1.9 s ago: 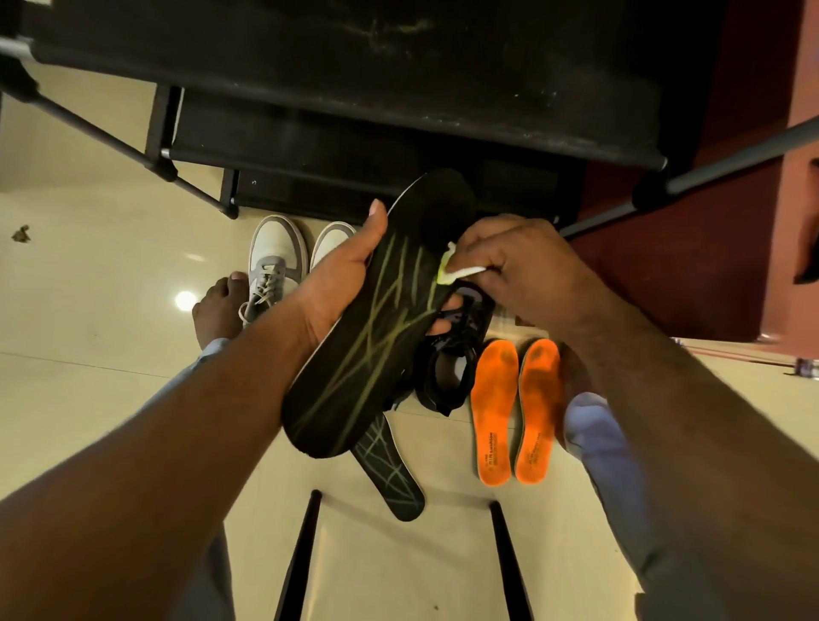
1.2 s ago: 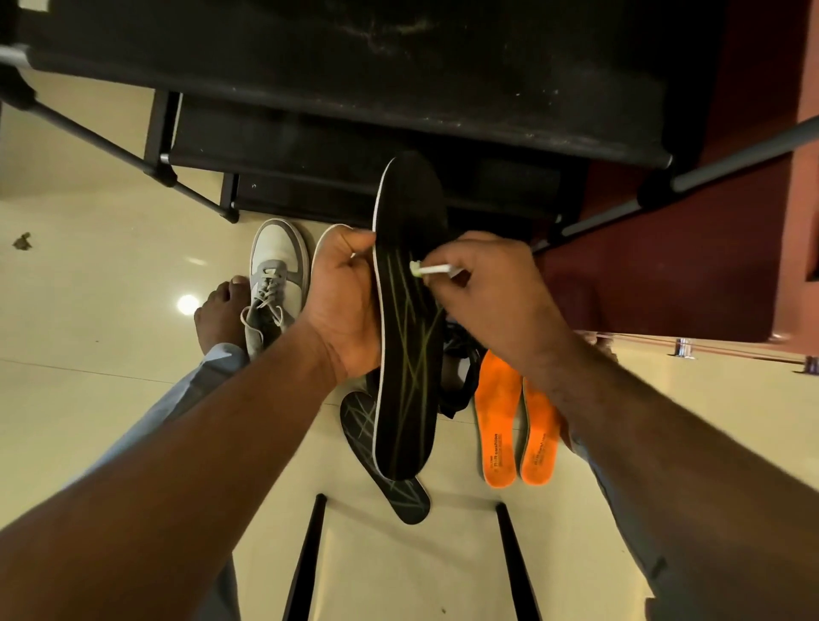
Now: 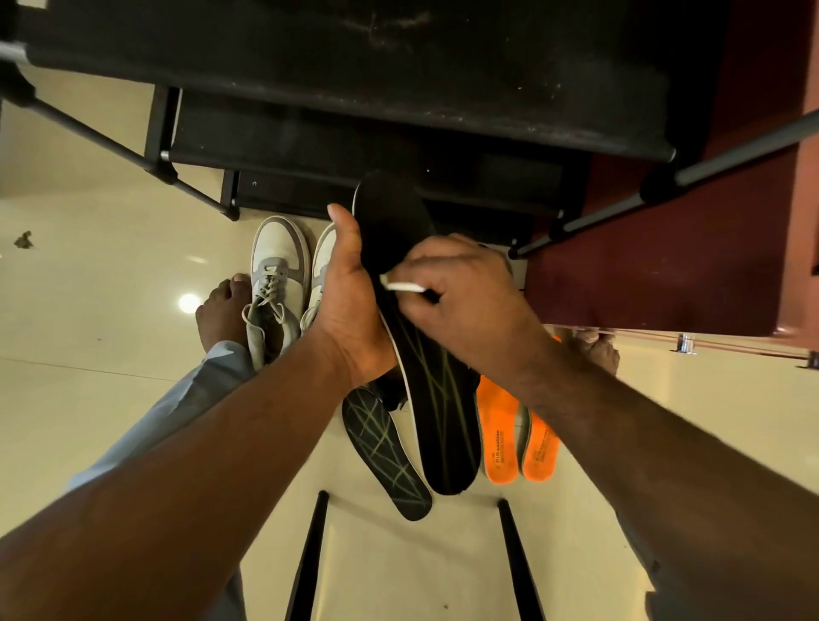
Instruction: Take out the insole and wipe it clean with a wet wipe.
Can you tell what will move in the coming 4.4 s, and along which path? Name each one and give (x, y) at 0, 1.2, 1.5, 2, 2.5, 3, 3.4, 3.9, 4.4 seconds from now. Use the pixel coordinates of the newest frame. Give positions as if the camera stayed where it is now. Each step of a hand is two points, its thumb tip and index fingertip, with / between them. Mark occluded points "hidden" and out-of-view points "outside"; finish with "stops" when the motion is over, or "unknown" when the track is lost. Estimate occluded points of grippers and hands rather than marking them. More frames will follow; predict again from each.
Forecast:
black insole with green lines: (417, 335) (425, 338) (421, 345) (421, 353) (416, 352) (422, 329) (406, 315) (409, 317) (401, 323)
folded white wet wipe: (401, 286) (456, 249) (459, 239) (459, 269) (446, 280) (430, 253) (418, 275) (410, 281) (391, 298)
left hand: (338, 207)/(444, 231) (357, 209)/(466, 232) (359, 204)/(462, 234) (366, 215)/(457, 243) (361, 211)/(458, 243) (359, 206)/(453, 230) (334, 202)/(437, 231) stops
right hand: (404, 286)/(394, 282) (460, 254)/(449, 247) (462, 239)/(449, 238) (455, 275)/(445, 269) (438, 288)/(426, 284) (425, 256)/(418, 252) (430, 281)/(411, 271) (422, 281)/(404, 281) (409, 300)/(387, 297)

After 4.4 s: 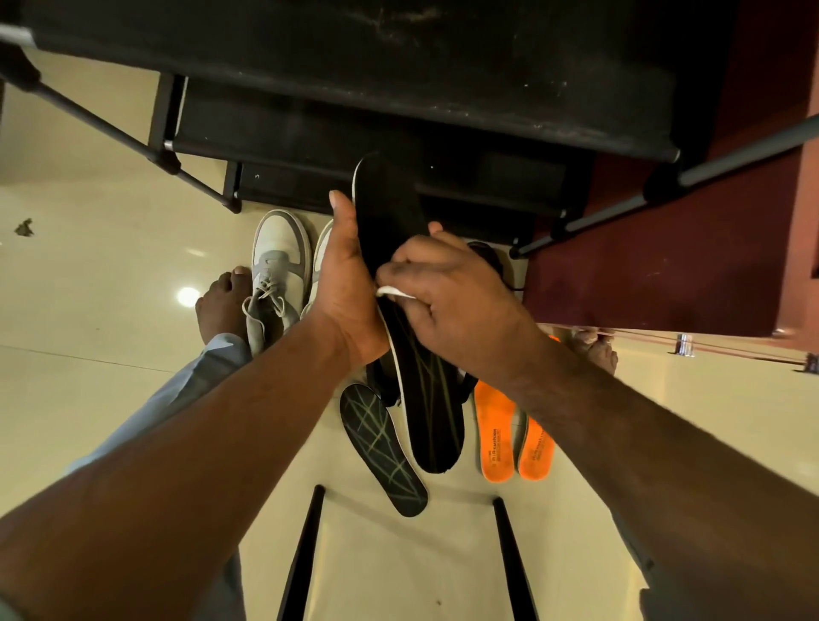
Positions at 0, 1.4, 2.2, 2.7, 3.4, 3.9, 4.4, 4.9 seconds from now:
black insole with green lines: (402, 318) (395, 309) (396, 297) (392, 301) (387, 296) (382, 311) (389, 296) (391, 310)
folded white wet wipe: (393, 292) (391, 285) (410, 273) (406, 285) (416, 287) (385, 298) (416, 284) (386, 287)
left hand: (339, 192)/(435, 229) (321, 183)/(443, 223) (315, 175)/(437, 217) (313, 176)/(432, 214) (302, 175)/(417, 203) (301, 179)/(412, 205) (307, 180)/(423, 214) (321, 183)/(441, 219)
right hand: (410, 294)/(389, 290) (396, 287)/(384, 283) (417, 279)/(404, 274) (414, 286)/(398, 281) (414, 285)/(406, 285) (389, 300)/(374, 299) (423, 285)/(409, 281) (398, 291)/(379, 283)

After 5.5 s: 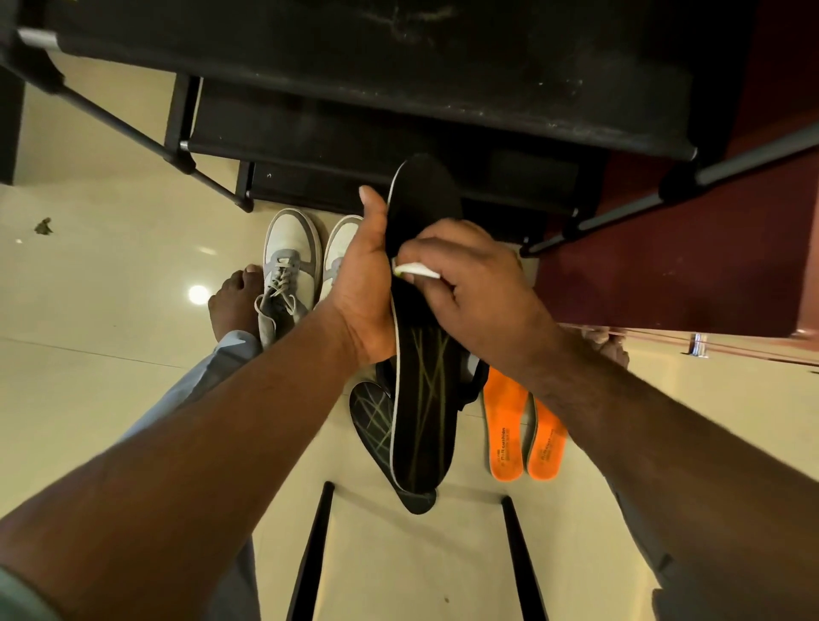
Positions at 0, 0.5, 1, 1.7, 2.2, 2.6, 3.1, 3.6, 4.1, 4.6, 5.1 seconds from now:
black insole with green lines: (420, 325) (423, 327) (420, 342) (409, 302) (393, 264) (406, 240) (414, 245) (426, 253) (423, 256) (417, 270) (410, 264)
folded white wet wipe: (415, 270) (426, 281) (423, 291) (426, 333) (436, 289) (507, 194) (427, 263) (456, 258) (416, 266) (489, 207) (427, 270)
left hand: (371, 186)/(470, 226) (377, 191)/(468, 232) (381, 194)/(467, 243) (340, 178)/(456, 216) (289, 149)/(408, 173) (346, 181)/(455, 214) (367, 190)/(466, 223) (379, 211)/(463, 229) (401, 213)/(465, 235) (356, 197)/(455, 232) (359, 193)/(458, 221)
right hand: (417, 274)/(401, 261) (425, 282)/(412, 283) (417, 301)/(405, 300) (421, 344)/(409, 339) (434, 286)/(417, 276) (500, 183)/(499, 176) (437, 264)/(416, 252) (469, 263)/(450, 247) (422, 270)/(407, 257) (481, 206)/(475, 193) (425, 281)/(415, 268)

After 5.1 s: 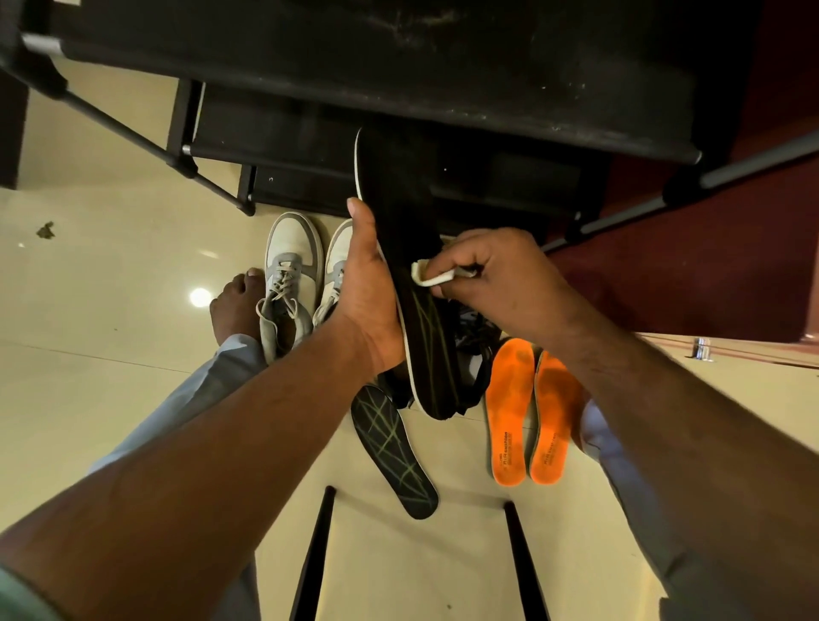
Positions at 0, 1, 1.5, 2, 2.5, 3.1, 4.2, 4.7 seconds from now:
black insole with green lines: (413, 269) (425, 267) (411, 260) (420, 268) (419, 268) (423, 271) (397, 263) (407, 259)
folded white wet wipe: (430, 275) (448, 277) (412, 284) (449, 274) (418, 280) (446, 273) (446, 286) (431, 273)
left hand: (362, 199)/(461, 226) (375, 200)/(468, 228) (363, 193)/(457, 222) (370, 204)/(465, 230) (371, 203)/(461, 234) (371, 206)/(463, 230) (335, 184)/(443, 223) (349, 189)/(449, 230)
right hand: (428, 286)/(418, 274) (465, 282)/(445, 276) (430, 289)/(408, 286) (462, 277)/(442, 272) (435, 282)/(410, 279) (460, 274)/(441, 270) (456, 285)/(432, 287) (444, 277)/(423, 271)

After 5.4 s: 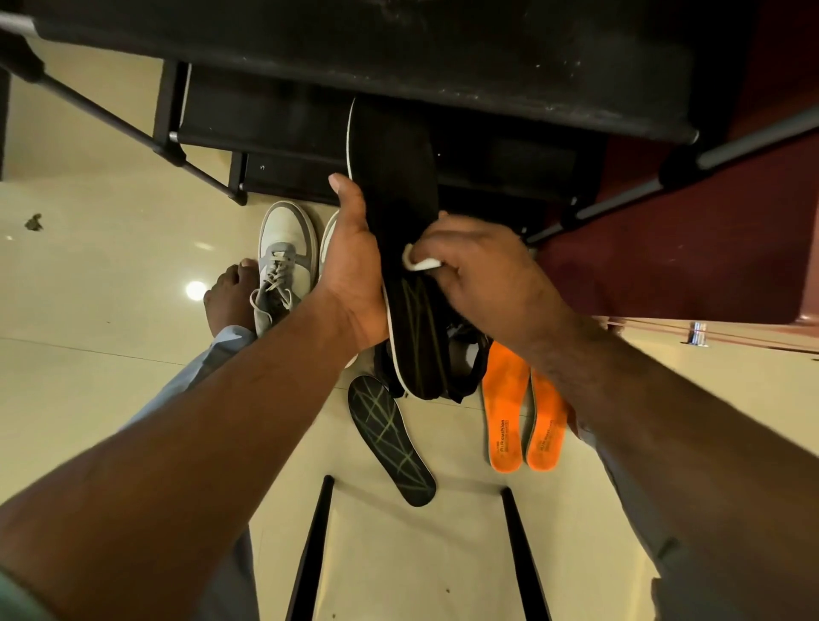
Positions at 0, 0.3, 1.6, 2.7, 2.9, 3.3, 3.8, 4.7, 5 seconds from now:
black insole with green lines: (401, 246) (395, 244) (392, 242) (385, 239) (386, 238) (381, 234) (377, 235) (440, 293) (435, 299)
folded white wet wipe: (418, 262) (401, 274) (416, 274) (403, 281) (418, 271) (424, 274) (399, 287) (474, 257) (477, 278)
left hand: (346, 173)/(454, 211) (338, 171)/(441, 210) (335, 171)/(444, 216) (326, 171)/(439, 211) (323, 169)/(439, 206) (314, 171)/(429, 196) (313, 174)/(423, 202) (412, 203)/(477, 260) (416, 207)/(476, 266)
right hand: (436, 263)/(413, 259) (421, 275)/(394, 273) (425, 272)/(405, 270) (412, 279)/(394, 278) (425, 274)/(410, 267) (437, 275)/(415, 270) (417, 290)/(394, 288) (480, 258)/(457, 255) (477, 286)/(463, 282)

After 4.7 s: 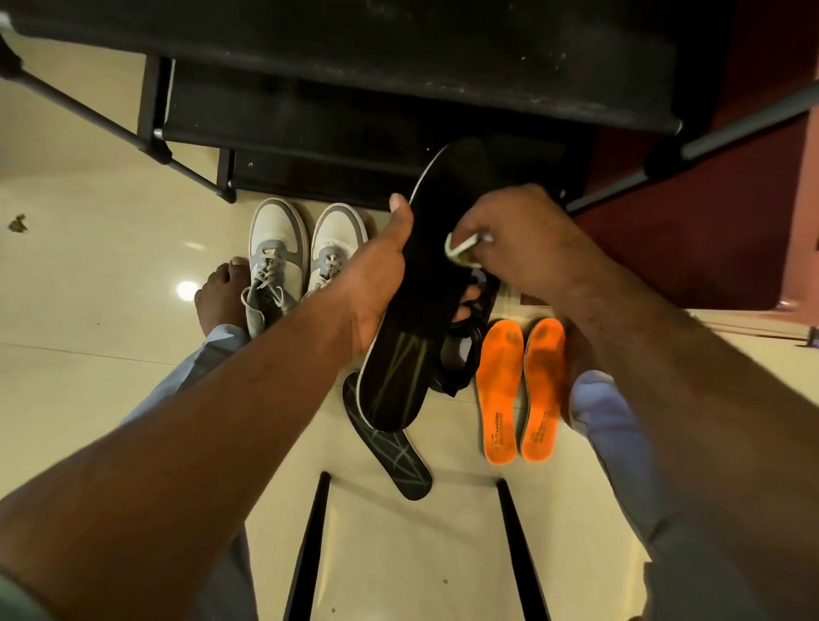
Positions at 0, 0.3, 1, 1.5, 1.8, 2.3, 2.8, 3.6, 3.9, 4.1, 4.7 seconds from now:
black insole with green lines: (429, 284) (424, 290) (412, 303) (410, 307) (417, 307) (421, 302) (453, 269) (423, 211) (420, 210) (405, 211) (405, 210)
folded white wet wipe: (462, 248) (465, 268) (412, 291) (415, 284) (448, 232) (483, 205) (539, 191) (397, 251) (403, 252) (427, 264) (413, 256)
left hand: (399, 195)/(464, 250) (403, 198)/(464, 256) (399, 202)/(454, 254) (393, 207)/(451, 250) (420, 214)/(461, 267) (425, 212)/(460, 280) (424, 221)/(475, 282) (391, 196)/(454, 233) (388, 193)/(453, 229) (372, 188)/(439, 214) (369, 189)/(446, 218)
right hand: (467, 249)/(445, 246) (465, 276)/(451, 272) (409, 299)/(400, 291) (407, 286)/(401, 278) (443, 235)/(435, 223) (476, 203)/(468, 189) (531, 184)/(534, 171) (404, 252)/(390, 240) (409, 254)/(392, 243) (432, 267)/(417, 259) (421, 259)/(406, 249)

